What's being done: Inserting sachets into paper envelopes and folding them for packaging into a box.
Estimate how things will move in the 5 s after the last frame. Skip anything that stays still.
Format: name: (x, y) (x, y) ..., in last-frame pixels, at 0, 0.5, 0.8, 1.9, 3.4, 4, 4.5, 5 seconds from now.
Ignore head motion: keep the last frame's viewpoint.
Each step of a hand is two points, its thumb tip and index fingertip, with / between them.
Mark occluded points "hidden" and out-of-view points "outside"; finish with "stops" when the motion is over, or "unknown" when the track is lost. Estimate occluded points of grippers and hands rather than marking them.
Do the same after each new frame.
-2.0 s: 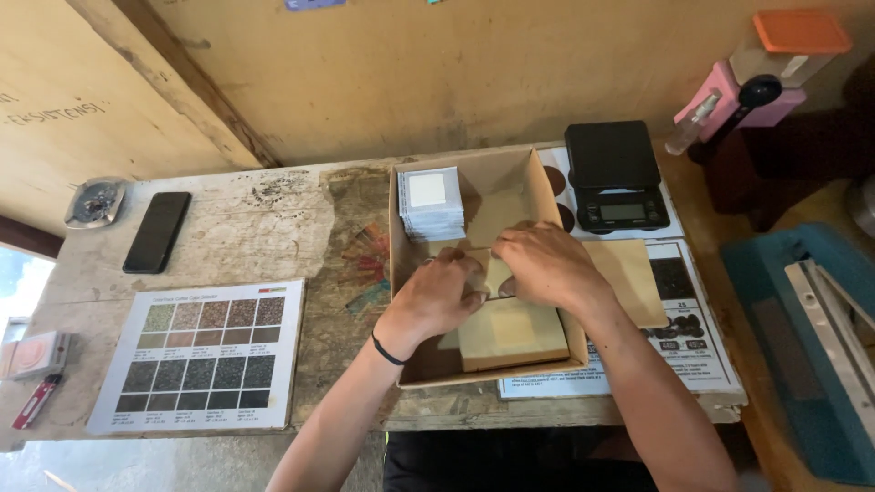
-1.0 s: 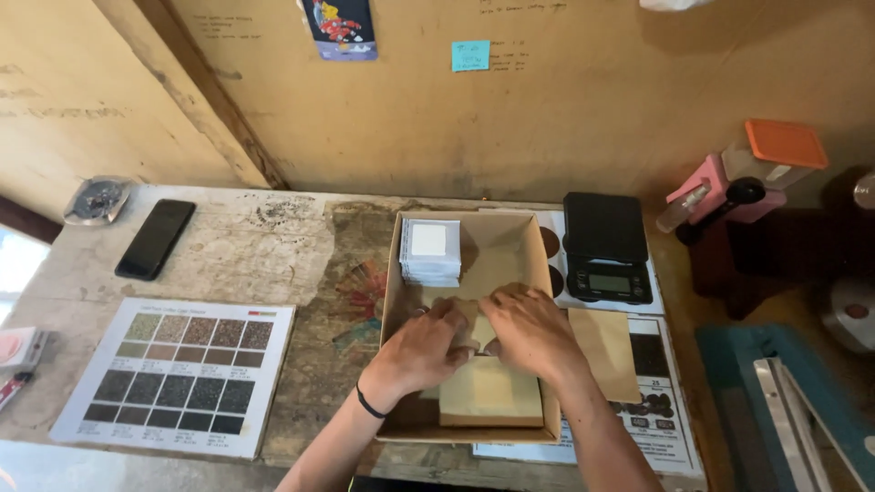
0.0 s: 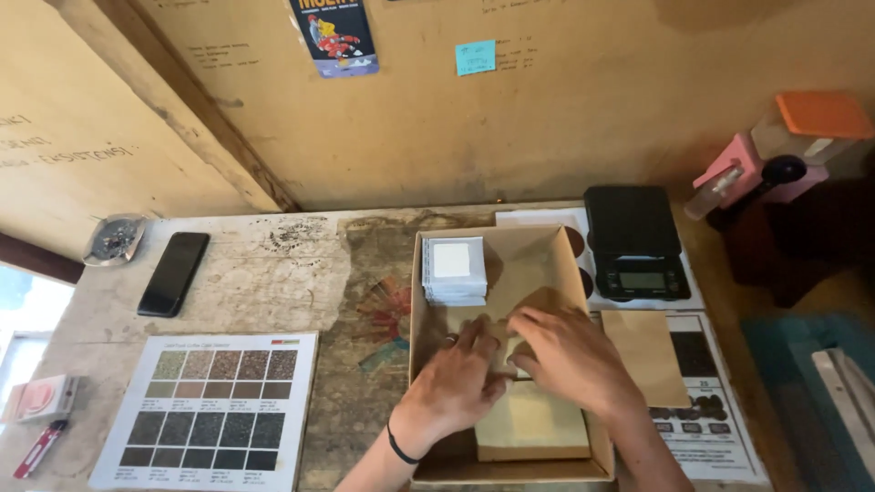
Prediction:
kraft paper envelope: (644, 357) (644, 357) (644, 357) (644, 357) (630, 336) (630, 315) (508, 301) (492, 294)
filled kraft paper envelope: (506, 353) (503, 343) (526, 347) (509, 353) stops
right hand: (516, 358)/(515, 342) (513, 356)/(525, 344) (509, 325)/(522, 330) (609, 350)/(633, 342) (600, 338)/(640, 345) (637, 332)/(640, 332) (517, 276)/(513, 276) (490, 296)/(492, 291)

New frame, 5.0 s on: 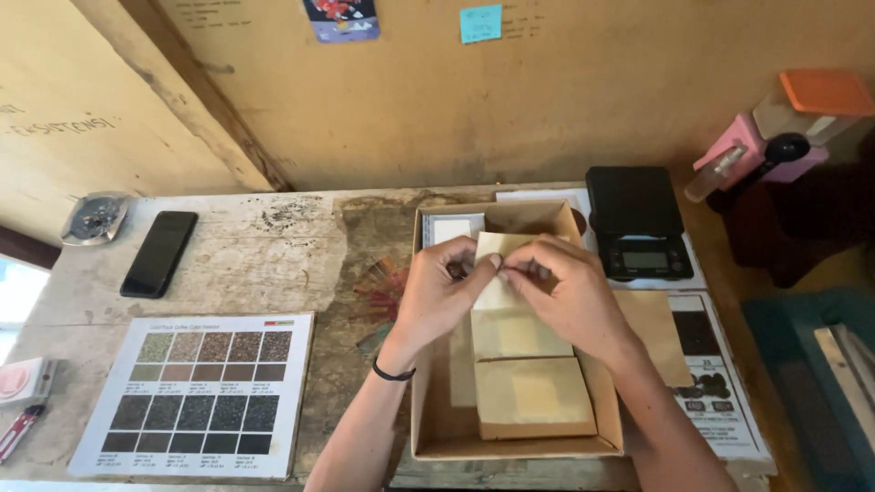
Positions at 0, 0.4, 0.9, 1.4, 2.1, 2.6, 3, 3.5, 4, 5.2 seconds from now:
kraft paper envelope: (509, 268) (513, 272) (514, 273) (517, 273) (517, 275) (516, 275) (512, 270) (506, 266) (533, 232) (507, 240)
left hand: (489, 258)/(485, 271) (505, 270)/(509, 262) (509, 269)/(514, 269) (510, 268)/(516, 270) (510, 267)/(518, 273) (508, 273)/(511, 278) (505, 282)/(508, 285) (512, 287)/(512, 284) (456, 223)/(444, 199) (455, 240)/(469, 238)
right hand: (505, 271)/(508, 265) (509, 272)/(515, 265) (513, 275)/(518, 266) (514, 276)/(518, 270) (513, 278)/(520, 271) (509, 280)/(518, 273) (503, 308)/(520, 284) (524, 280)/(518, 274) (594, 244)/(604, 237) (540, 246)/(546, 243)

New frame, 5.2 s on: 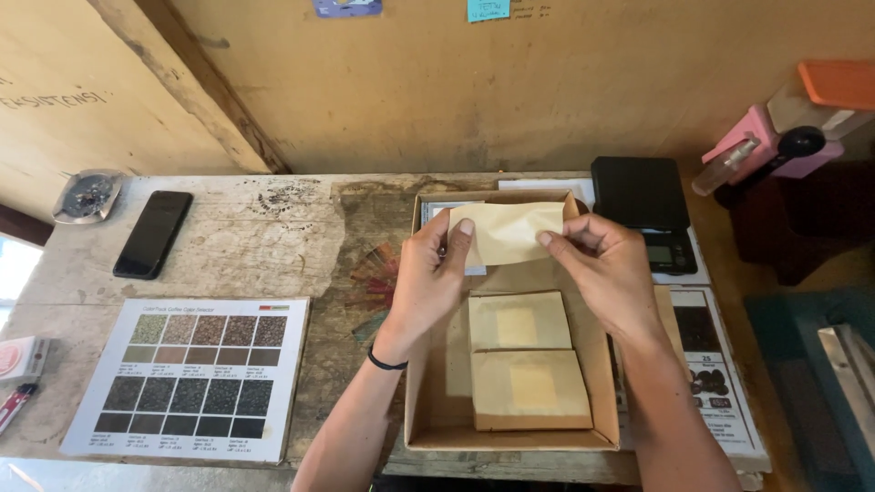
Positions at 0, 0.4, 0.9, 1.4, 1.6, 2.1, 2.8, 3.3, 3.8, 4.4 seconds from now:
kraft paper envelope: (509, 232) (506, 236) (502, 232) (502, 233) (503, 228) (508, 234) (510, 228) (505, 227) (498, 238) (475, 235)
left hand: (455, 231)/(470, 229) (452, 229)/(469, 226) (459, 225)/(472, 222) (455, 225)/(469, 226) (441, 213)/(459, 212) (445, 216)/(462, 213) (440, 212)/(454, 214) (432, 209)/(448, 206) (435, 208)/(449, 206) (455, 223)/(459, 187)
right hand: (542, 239)/(549, 237) (549, 240)/(559, 244) (540, 248)/(539, 247) (547, 252)/(535, 226) (557, 254)/(543, 232) (568, 263)/(549, 239) (578, 259)/(549, 234) (570, 261)/(535, 226) (565, 269)/(528, 234) (483, 339)/(472, 267)

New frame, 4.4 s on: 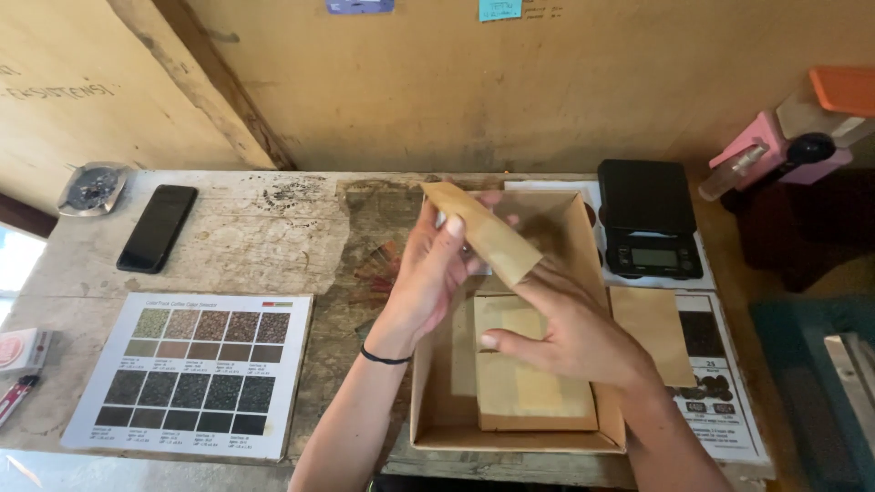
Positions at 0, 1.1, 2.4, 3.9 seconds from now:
kraft paper envelope: (483, 232) (446, 233) (406, 222) (387, 220)
white sachet: (440, 207) (440, 207) (440, 207) (476, 202)
left hand: (463, 220)/(466, 183) (467, 223)/(475, 197) (410, 198)/(439, 186) (387, 200)/(415, 183)
right hand: (489, 337)/(479, 265) (470, 346)/(458, 275) (463, 253)/(463, 221) (497, 211)/(488, 197)

